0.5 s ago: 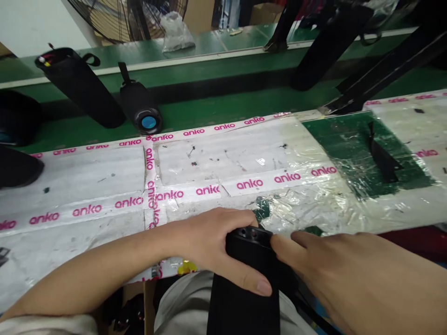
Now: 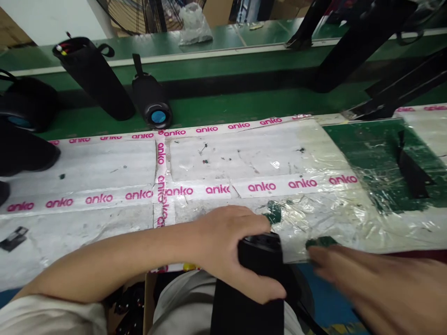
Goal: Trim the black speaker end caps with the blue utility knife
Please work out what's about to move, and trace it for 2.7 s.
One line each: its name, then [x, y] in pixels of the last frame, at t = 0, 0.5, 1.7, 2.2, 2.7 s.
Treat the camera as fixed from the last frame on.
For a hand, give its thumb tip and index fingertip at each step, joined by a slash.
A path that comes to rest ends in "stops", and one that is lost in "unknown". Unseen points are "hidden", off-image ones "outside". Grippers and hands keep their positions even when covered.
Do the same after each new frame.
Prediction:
black cylindrical fabric speaker: [250, 296] [252, 291] [256, 297] [259, 299] [263, 295]
left hand: [281, 307]/[241, 242] [272, 307]/[259, 240] [283, 304]/[250, 245] [288, 304]/[250, 243] [250, 293]/[267, 229]

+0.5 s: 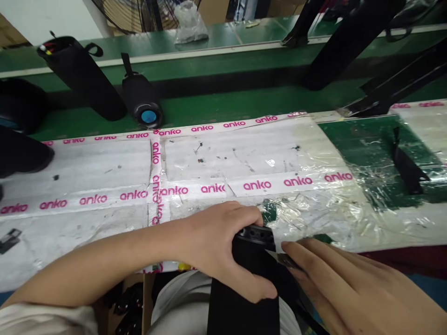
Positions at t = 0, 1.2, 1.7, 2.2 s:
black cylindrical fabric speaker: [244, 290] [248, 296] [251, 298] [255, 294]
left hand: [264, 306]/[252, 238] [275, 302]/[243, 244] [280, 302]/[243, 242] [242, 292]/[260, 228]

